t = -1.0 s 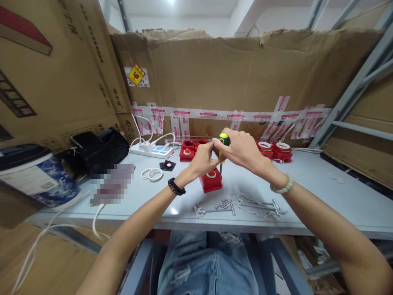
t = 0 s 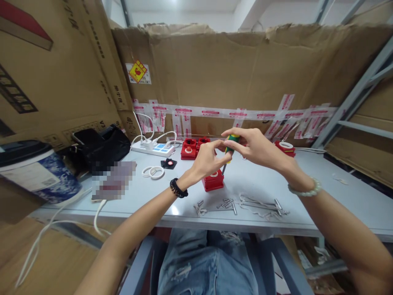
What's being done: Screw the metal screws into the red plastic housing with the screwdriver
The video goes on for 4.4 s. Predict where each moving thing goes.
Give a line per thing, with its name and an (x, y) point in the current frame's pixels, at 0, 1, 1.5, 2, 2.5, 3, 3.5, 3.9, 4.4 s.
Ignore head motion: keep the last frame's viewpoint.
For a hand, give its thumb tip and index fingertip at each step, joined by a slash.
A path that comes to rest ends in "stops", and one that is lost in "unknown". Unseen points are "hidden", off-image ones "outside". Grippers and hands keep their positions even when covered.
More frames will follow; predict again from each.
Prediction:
left hand: (230, 154)/(230, 153) (234, 155)/(226, 150) (232, 156)/(225, 154) (233, 154)/(226, 152) (231, 155)/(228, 152) (232, 154)/(224, 154) (217, 173)/(222, 153) (211, 176)/(217, 157) (214, 178)/(213, 158)
right hand: (223, 142)/(221, 140) (222, 136)/(231, 139) (219, 140)/(226, 139) (220, 140)/(225, 138) (219, 141)/(224, 138) (216, 141)/(232, 141) (226, 147)/(219, 145) (219, 138)/(229, 139) (226, 133)/(230, 138)

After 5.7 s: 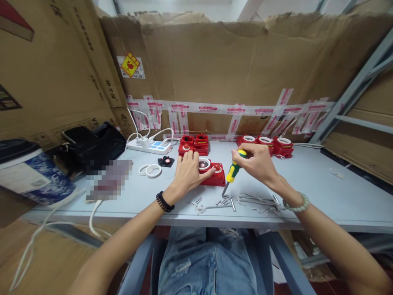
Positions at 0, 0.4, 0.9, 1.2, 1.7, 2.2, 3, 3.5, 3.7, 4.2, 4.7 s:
green and yellow screwdriver: (233, 171) (243, 152) (240, 149) (239, 149) (234, 151) (237, 151) (226, 150) stops
small metal screw: (225, 197) (222, 178) (221, 175) (221, 175) (222, 176) (222, 177) hidden hidden hidden hidden hidden
left hand: (213, 168)/(199, 161) (213, 170)/(210, 159) (213, 171)/(210, 160) (213, 171)/(209, 160) (213, 171)/(210, 160) (213, 171)/(209, 160) (229, 161)/(223, 146) (230, 153)/(229, 153) (233, 153)/(224, 148) (232, 152)/(224, 149) (235, 156)/(227, 156)
right hand: (234, 152)/(237, 160) (250, 129)/(251, 139) (246, 128)/(249, 139) (242, 130)/(245, 140) (236, 132)/(240, 141) (239, 132)/(242, 141) (220, 129)/(228, 136) (223, 141)/(218, 140) (218, 136)/(230, 137) (222, 136)/(227, 136) (219, 143)/(218, 137)

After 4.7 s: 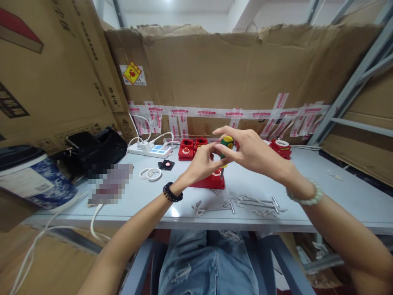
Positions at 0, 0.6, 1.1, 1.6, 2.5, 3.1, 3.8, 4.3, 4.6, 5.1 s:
red plastic housing: (212, 179) (212, 179) (212, 179) (212, 179) (212, 179) (221, 174) stops
left hand: (233, 159)/(225, 159) (232, 159)/(228, 153) (232, 161)/(224, 155) (233, 161)/(224, 153) (228, 160)/(224, 159) (226, 178)/(224, 157) (214, 176)/(221, 163) stops
right hand: (217, 146)/(216, 141) (219, 145)/(224, 139) (217, 145)/(227, 143) (221, 143)/(229, 139) (220, 146)/(217, 139) (210, 147)/(221, 146) unknown

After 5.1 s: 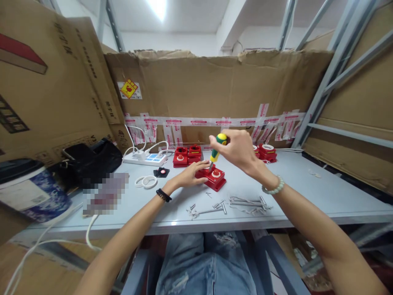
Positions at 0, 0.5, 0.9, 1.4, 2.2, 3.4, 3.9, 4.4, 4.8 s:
green and yellow screwdriver: (216, 152) (270, 156) (252, 170) (256, 167) (263, 161) (231, 160) (229, 158) (228, 156) (248, 139)
red plastic housing: (212, 177) (213, 177) (204, 156) (194, 160) (200, 162) stops
T-shaped metal rod: (248, 202) (248, 202) (248, 202) (248, 202) (248, 202) (252, 190) stops
left hand: (208, 181)/(212, 167) (218, 166)/(205, 168) (206, 157)/(203, 146) (196, 170)/(198, 156) (195, 174)/(202, 164) (195, 176)/(205, 169) (196, 176)/(204, 169) (196, 176)/(202, 165) (196, 177)/(202, 166)
right hand: (212, 138)/(223, 147) (269, 139)/(272, 147) (244, 175)/(250, 175) unknown

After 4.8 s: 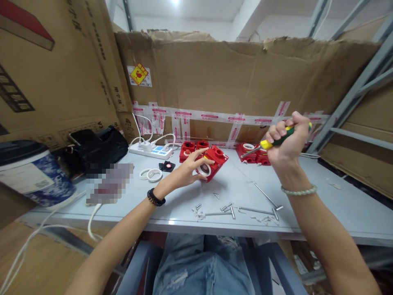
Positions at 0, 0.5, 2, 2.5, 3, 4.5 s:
green and yellow screwdriver: (273, 140) (255, 140) (243, 134) (242, 132) (243, 134) (280, 139)
right hand: (297, 109)/(290, 130) (276, 109)/(269, 131) (243, 125)/(244, 117) (242, 123)/(241, 113) (242, 126)/(243, 119) (288, 122)/(293, 127)

